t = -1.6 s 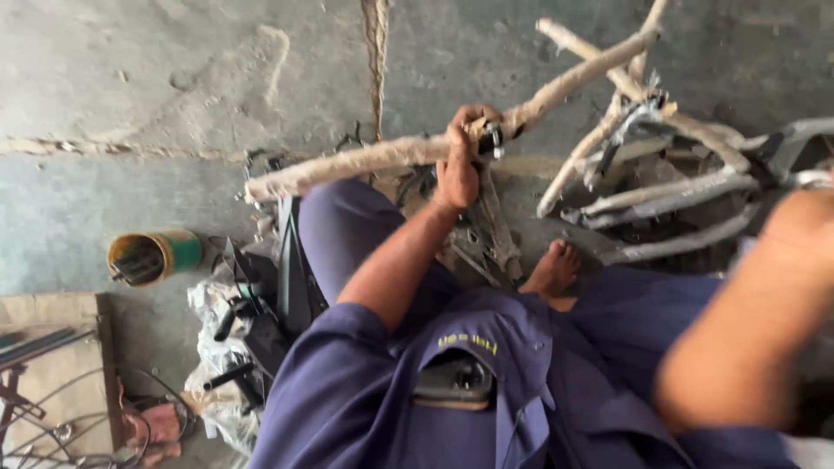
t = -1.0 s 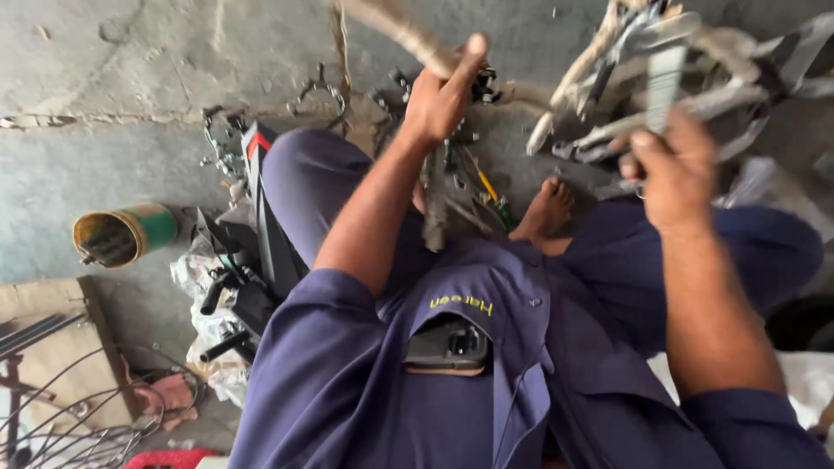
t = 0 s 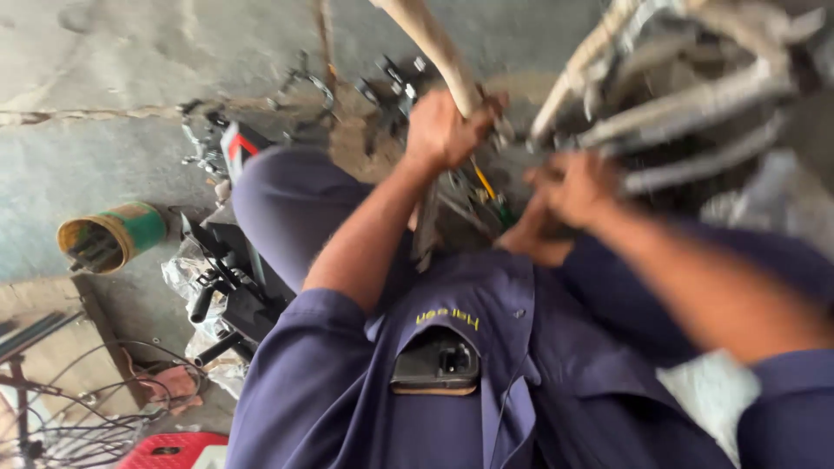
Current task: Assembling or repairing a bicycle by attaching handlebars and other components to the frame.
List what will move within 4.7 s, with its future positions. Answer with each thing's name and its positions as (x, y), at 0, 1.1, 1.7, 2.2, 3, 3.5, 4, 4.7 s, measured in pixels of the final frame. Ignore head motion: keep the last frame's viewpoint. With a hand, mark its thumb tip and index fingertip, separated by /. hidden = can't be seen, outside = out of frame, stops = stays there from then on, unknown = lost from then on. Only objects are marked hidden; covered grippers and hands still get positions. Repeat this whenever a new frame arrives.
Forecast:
paper-wrapped handlebar with plastic-wrapped stem: (477, 115) (511, 135) (509, 128) (511, 110) (503, 126) (513, 94) (518, 91) (530, 116)
silver ring wrench: hidden (597, 182) (605, 166) (612, 153) (552, 184) (550, 164) (615, 129) (609, 165)
left hand: (506, 101)/(487, 117) (534, 116)/(504, 132) (532, 124)/(493, 127) (531, 103)/(501, 114) (528, 126)/(496, 131) (530, 86)/(502, 98) (540, 84)/(512, 95) (548, 112)/(521, 112)
right hand: (524, 172)/(542, 171) (576, 190)/(591, 181) (489, 163)/(499, 166) (552, 154)/(561, 158) (520, 175)/(540, 175) (522, 167)/(529, 161) (555, 130)/(563, 133) (606, 178)/(634, 187)

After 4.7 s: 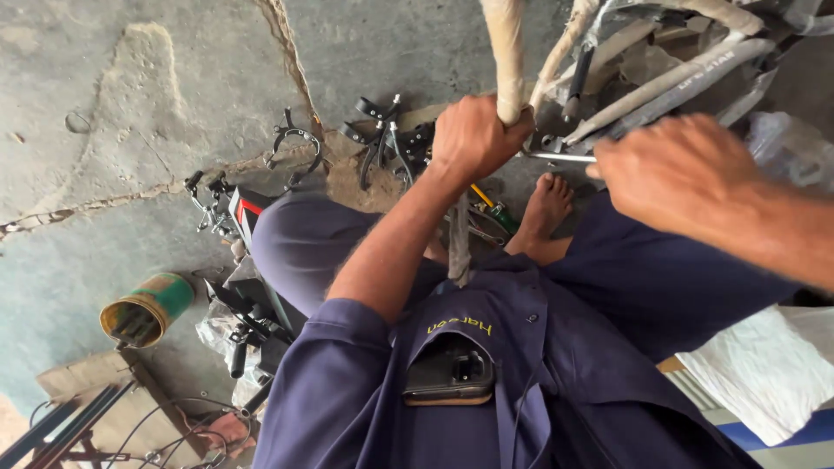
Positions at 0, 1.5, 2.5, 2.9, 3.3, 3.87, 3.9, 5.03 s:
paper-wrapped handlebar with plastic-wrapped stem: (513, 122) (484, 115) (494, 128) (456, 136) (464, 126) (487, 125) (488, 125) (486, 115)
silver ring wrench: (602, 160) (575, 169) (586, 168) (540, 171) (515, 172) (598, 140) (598, 140) hidden
left hand: (530, 116)/(504, 119) (502, 108)/(478, 126) (510, 120)/(485, 140) (478, 127)/(466, 131) (480, 116)/(465, 127) (503, 115)/(481, 131) (504, 116)/(481, 133) (488, 96)/(501, 103)
right hand: (600, 174)/(633, 178) (565, 182)/(590, 181) (570, 174)/(602, 170) (520, 181)/(542, 179) (496, 186)/(494, 175) (538, 155)/(545, 157) (537, 157)/(543, 157) (495, 194)/(493, 159)

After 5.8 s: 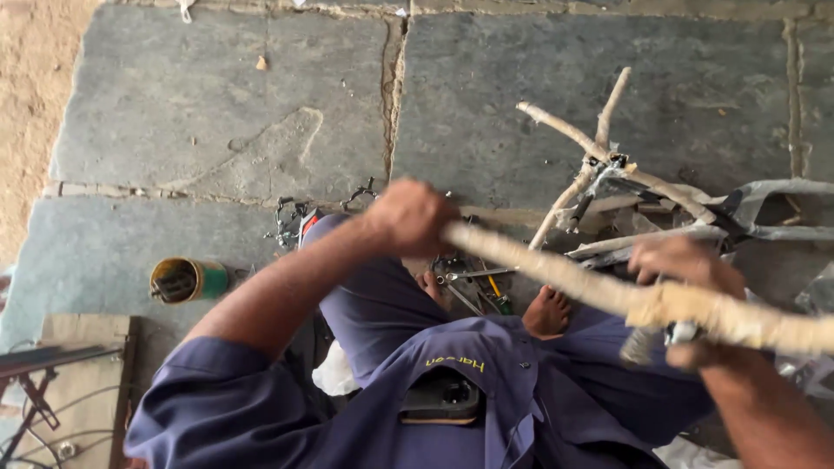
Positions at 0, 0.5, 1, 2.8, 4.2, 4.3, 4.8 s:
paper-wrapped handlebar with plastic-wrapped stem: (671, 307) (693, 343) (734, 285) (593, 207) (572, 161) (563, 176) (574, 174)
left hand: (457, 247)/(443, 227) (510, 236)/(494, 222) (568, 222)/(562, 203) (563, 253)/(563, 209) outside outside outside
right hand: (695, 335)/(650, 257) (674, 369)/(663, 274) (709, 317)/(665, 257) (666, 175)/(638, 172) (638, 144)/(612, 160) (638, 145)/(611, 163) (653, 143)/(627, 159)

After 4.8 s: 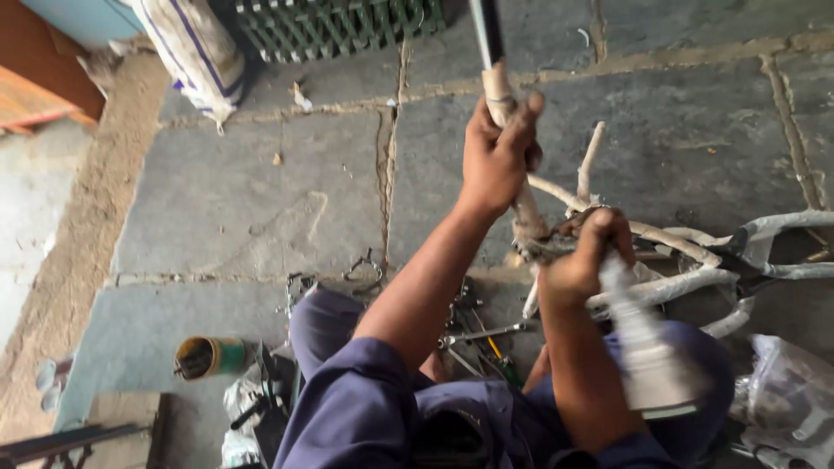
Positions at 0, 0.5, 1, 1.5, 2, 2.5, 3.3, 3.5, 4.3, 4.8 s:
paper-wrapped handlebar with plastic-wrapped stem: (534, 240) (540, 239) (527, 281) (539, 249) (511, 210) (581, 256) (554, 307) (595, 283) (604, 280) (593, 285)
left hand: (534, 101)/(525, 105) (515, 132)/(507, 149) (462, 117)/(473, 140) (527, 170)/(524, 180) (496, 153)/(502, 143) (533, 272)/(535, 241) (535, 346)/(524, 330) (532, 315)/(517, 247) (543, 316)/(527, 245) (531, 293)/(524, 291)
right hand: (600, 207)/(584, 223) (600, 202)/(585, 223) (582, 215)/(565, 241) (593, 208)/(585, 221) (552, 237)/(555, 203) (592, 236)/(573, 248) (516, 280)/(525, 277) (568, 233)/(573, 235) (585, 231)/(592, 231) (562, 234)/(569, 236)

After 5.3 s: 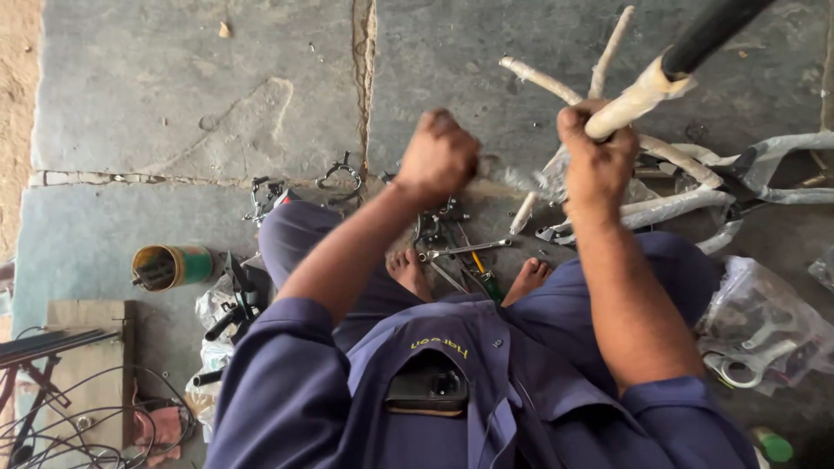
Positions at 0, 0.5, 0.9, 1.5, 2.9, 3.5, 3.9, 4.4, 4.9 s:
paper-wrapped handlebar with plastic-wrapped stem: (568, 169) (533, 166) (425, 120) (372, 127) (365, 133) stops
paper-wrapped handlebar with stem: (612, 124) (612, 124) (612, 124) (612, 124) (388, 122) (367, 128) stops
paper-wrapped handlebar with black-tipped stem: (589, 112) (589, 112) (589, 112) (589, 112) (583, 129) (575, 99) (550, 227) (444, 377) (435, 358)
left hand: (486, 174)/(471, 147) (503, 193)/(499, 186) (427, 138)/(414, 134) (402, 155)/(396, 152) (415, 189)/(399, 181) (495, 206)/(462, 177) (461, 238)/(437, 225) (442, 296)/(452, 276) (448, 321)/(446, 299)
right hand: (564, 111)/(570, 118) (520, 115)/(534, 114) (563, 132)/(572, 136) (563, 169)/(565, 173) (627, 173)/(661, 148) (622, 177)/(652, 181) (626, 253)/(598, 199) (499, 411)/(531, 356) (512, 389)/(541, 356)

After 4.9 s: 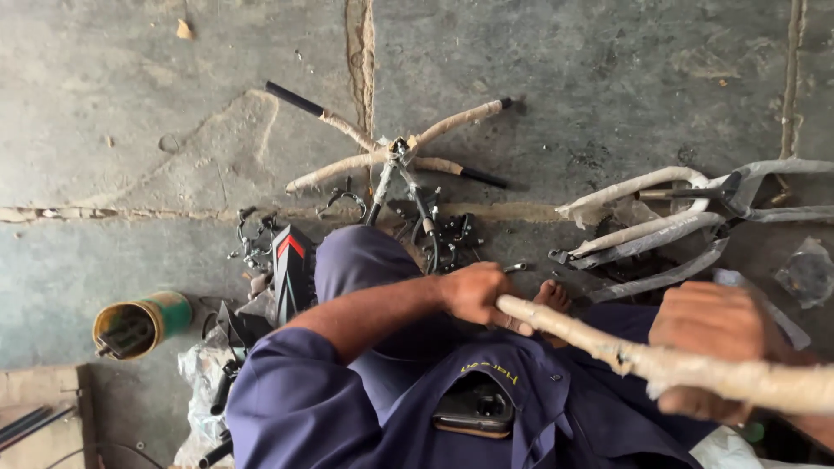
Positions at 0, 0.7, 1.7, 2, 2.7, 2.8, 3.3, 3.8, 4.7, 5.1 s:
paper-wrapped handlebar with black-tipped stem: (645, 362) (646, 304) (687, 223) (688, 235) (706, 279) (686, 323) (706, 280) (739, 204) (639, 264) (667, 201)
left hand: (522, 331)/(510, 309) (551, 218)/(555, 205) (641, 163)/(637, 148) (639, 168)/(628, 166) (526, 169)/(517, 158) (520, 220)/(527, 203) (610, 170)/(577, 157) (647, 150)/(662, 125) (588, 212)/(587, 203) (560, 156)/(562, 107)
right hand: (660, 393)/(666, 359) (628, 343)/(668, 276) (701, 239)/(700, 210) (674, 271)/(700, 204) unknown

